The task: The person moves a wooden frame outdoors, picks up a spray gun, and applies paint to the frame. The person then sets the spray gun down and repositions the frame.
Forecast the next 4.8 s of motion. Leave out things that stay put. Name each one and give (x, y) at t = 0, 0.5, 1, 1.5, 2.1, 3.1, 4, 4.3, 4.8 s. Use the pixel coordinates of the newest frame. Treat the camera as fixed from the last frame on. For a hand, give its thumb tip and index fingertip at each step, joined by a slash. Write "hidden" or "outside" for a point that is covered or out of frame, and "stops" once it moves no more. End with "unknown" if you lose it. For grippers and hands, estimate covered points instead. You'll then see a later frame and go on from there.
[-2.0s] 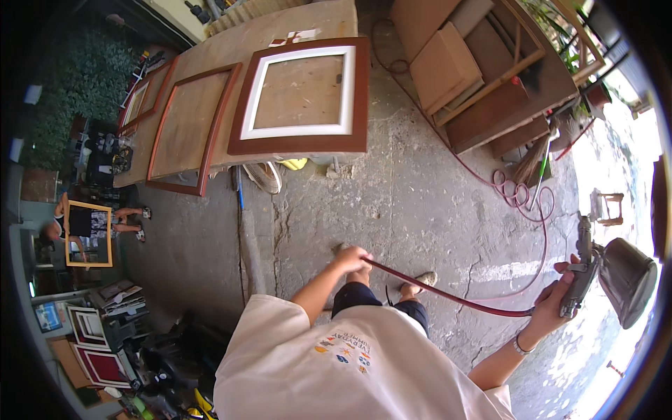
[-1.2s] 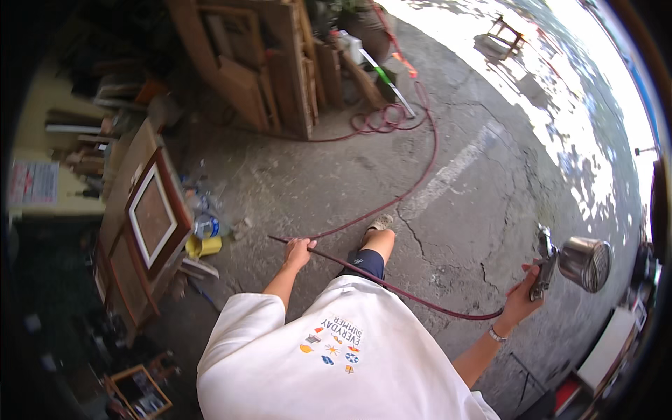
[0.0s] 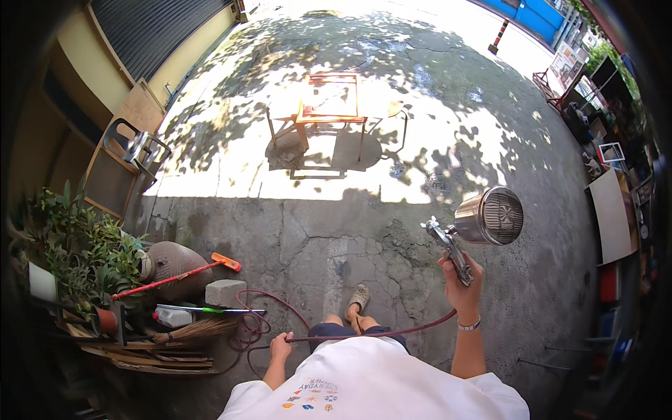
metal spray gun with paint cup: (469, 227) (482, 92) (454, 43) (402, 46) (395, 73) (393, 86) (390, 97) (385, 76) (384, 52)
long dark red air hose: (373, 335) (425, 243) (449, 147) (422, 108) (425, 122) (424, 136) (428, 136) (419, 125) (409, 108)
left hand: (292, 333)/(287, 341) (341, 239)/(337, 249) (378, 148)/(376, 157) (389, 119)/(389, 123) (384, 119)/(385, 124) (385, 134)/(387, 141) (388, 137)/(389, 143) (387, 127)/(388, 133) (389, 116)/(390, 123)
right hand: (445, 260)/(446, 260) (473, 106)/(470, 117) (451, 51)/(452, 59) (402, 54)/(402, 56) (400, 80)/(400, 81) (398, 95)/(398, 96) (399, 105)/(398, 104) (388, 84)/(387, 85) (382, 60)/(382, 63)

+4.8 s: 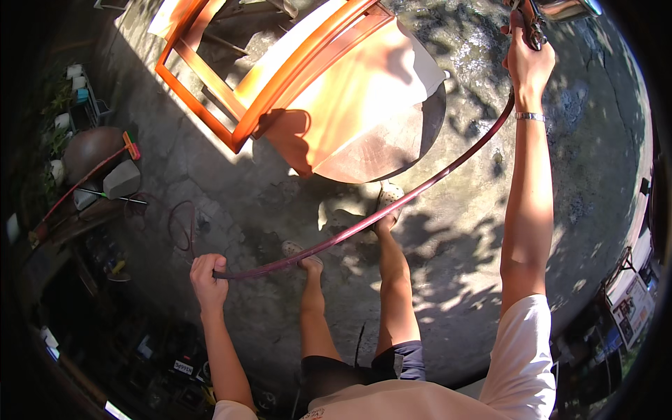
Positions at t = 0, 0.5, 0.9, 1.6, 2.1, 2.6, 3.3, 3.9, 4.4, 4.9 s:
metal spray gun with paint cup: (542, 13) (446, 63) (331, 162) (332, 120) outside outside (209, 246) outside hidden (253, 128)
long dark red air hose: (383, 212) (323, 298) (264, 327) (269, 321) (348, 247) (317, 307) (213, 358) (279, 301) (331, 233) (240, 339)
left hand: (223, 255)/(220, 262) (193, 270)/(193, 275) (170, 284)/(171, 289) (172, 272)/(172, 279) (197, 247)/(193, 253) (181, 255)/(182, 260) (152, 270)/(154, 274) (159, 240)/(160, 246) (172, 228)/(172, 235) (152, 259)/(155, 264)
right hand: (503, 19)/(500, 26) (413, 111)/(421, 105) (312, 216)/(321, 215) (313, 186)/(324, 183) (489, 19)/(497, 29) (440, 44)/(450, 51) (206, 299)/(222, 297) (345, 17)/(377, 35) outside (242, 202)/(265, 196)

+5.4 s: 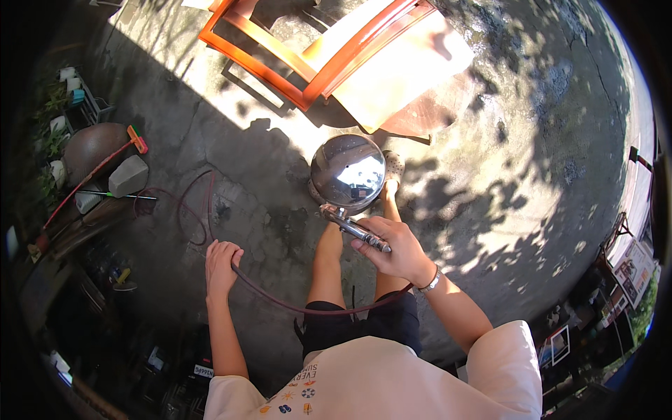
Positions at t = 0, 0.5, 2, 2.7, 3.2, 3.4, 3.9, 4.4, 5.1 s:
metal spray gun with paint cup: (348, 194) (506, 165) (484, 167) (477, 169) (501, 153) (552, 136) (566, 137) (557, 159) (568, 147)
long dark red air hose: (315, 312) (354, 185) (333, 225) (325, 228) (326, 231) (332, 243) (332, 222) (326, 227) (339, 218)
left hand: (240, 252)/(236, 252) (429, 201)/(435, 195) (505, 265)/(501, 246) (487, 257)/(491, 244) (476, 242)/(463, 208) (481, 223)/(489, 212) (493, 229)/(501, 222) (454, 159)/(467, 131) (493, 233)/(498, 221)
right hand: (354, 246)/(360, 230) (483, 217)/(481, 202) (464, 255)/(458, 229) (464, 249)/(457, 229) (481, 224)/(471, 214) (547, 198)/(517, 169) (566, 207)/(515, 163) (554, 242)/(502, 188) (565, 231)/(519, 169)

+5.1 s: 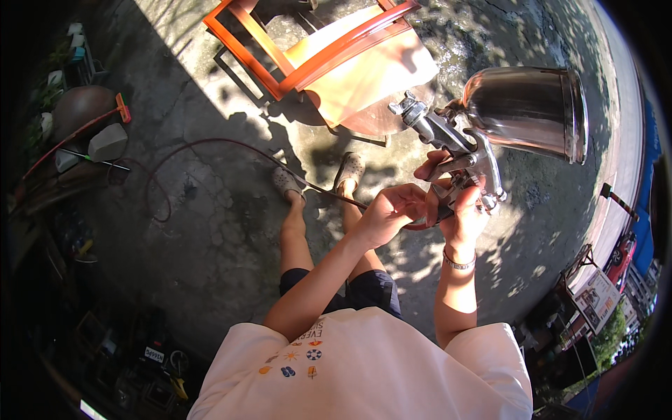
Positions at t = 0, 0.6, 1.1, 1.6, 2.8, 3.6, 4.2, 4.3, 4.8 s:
metal spray gun with paint cup: (483, 128) (486, 126) (430, 140) (417, 153) (538, 131) (509, 150) (477, 82) (461, 29) outside
long dark red air hose: (284, 166) (220, 177) (147, 219) (156, 220) (324, 225) (321, 272) (261, 248) (239, 232) (198, 183)
left hand: (423, 212)/(429, 202) (424, 224)/(431, 212) (396, 229)/(405, 209) (395, 236)/(402, 216) (364, 229)/(352, 237) (197, 248)/(194, 263) (137, 217)/(142, 232) (108, 205)/(116, 218) (86, 148)/(93, 165)
right hand: (477, 193)/(442, 150) (469, 211)/(434, 154) (379, 293)/(365, 186) (381, 295)/(368, 198) (491, 190)/(480, 145) (479, 165)/(465, 165) (427, 108)/(420, 116) (404, 57)/(405, 74) (272, 10)/(281, 16)

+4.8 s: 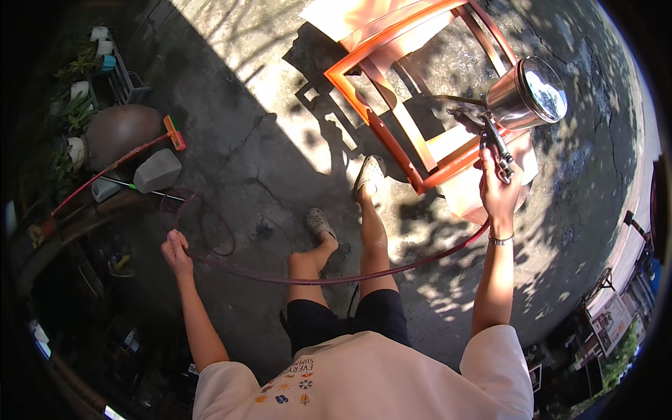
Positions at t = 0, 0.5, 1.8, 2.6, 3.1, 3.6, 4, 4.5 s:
metal spray gun with paint cup: (504, 111) (478, 69) (448, 89) hidden (595, 78) (571, 52) (546, 65) (425, 143)
long dark red air hose: (346, 279) (346, 267) (154, 228) (361, 271) (397, 232) (397, 213) (365, 246) (288, 292)
left hand: (172, 231)/(183, 247) (169, 215)/(180, 234) (352, 264)/(363, 242) (235, 225)/(228, 233) (219, 181)/(212, 200) (213, 173)/(209, 193) (194, 187)/(195, 208) (171, 196)/(173, 215)
right hand: (483, 151)/(481, 151) (463, 109)/(467, 118) (276, 267)/(340, 153) (642, 191)/(616, 165) (579, 94)/(571, 99) (554, 63)/(551, 68) (528, 82)/(525, 85) (402, 192)/(405, 188)

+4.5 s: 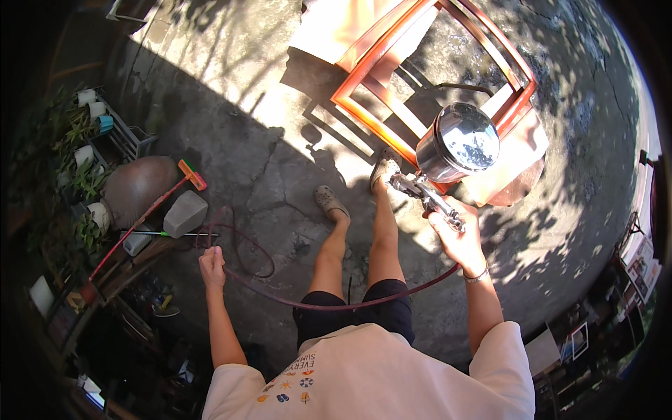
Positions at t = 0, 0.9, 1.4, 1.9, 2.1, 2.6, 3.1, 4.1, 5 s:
metal spray gun with paint cup: (441, 165) (536, 5) (397, 193) (435, 328) (439, 341) (380, 265) (270, 195) (438, 313) (264, 238)
long dark red air hose: (341, 308) (399, 213) (242, 274) (261, 244) (273, 247) (210, 216) (146, 192) (262, 225) (138, 153)
left hand: (215, 247)/(220, 263) (221, 221)/(223, 238) (155, 144)/(155, 165) (179, 127)/(168, 141) (186, 139)/(172, 151) (141, 105)/(132, 121) (115, 88)/(111, 106) (179, 122)/(168, 132) (204, 262)/(215, 276)
right hand: (428, 215)/(430, 209) (518, 12)/(521, 29) (356, 228)/(364, 228) (420, 317)/(412, 307) (430, 328)/(426, 318) (356, 256)/(351, 249) (236, 199)/(245, 197) (421, 299)/(414, 289) (214, 234)/(228, 230)

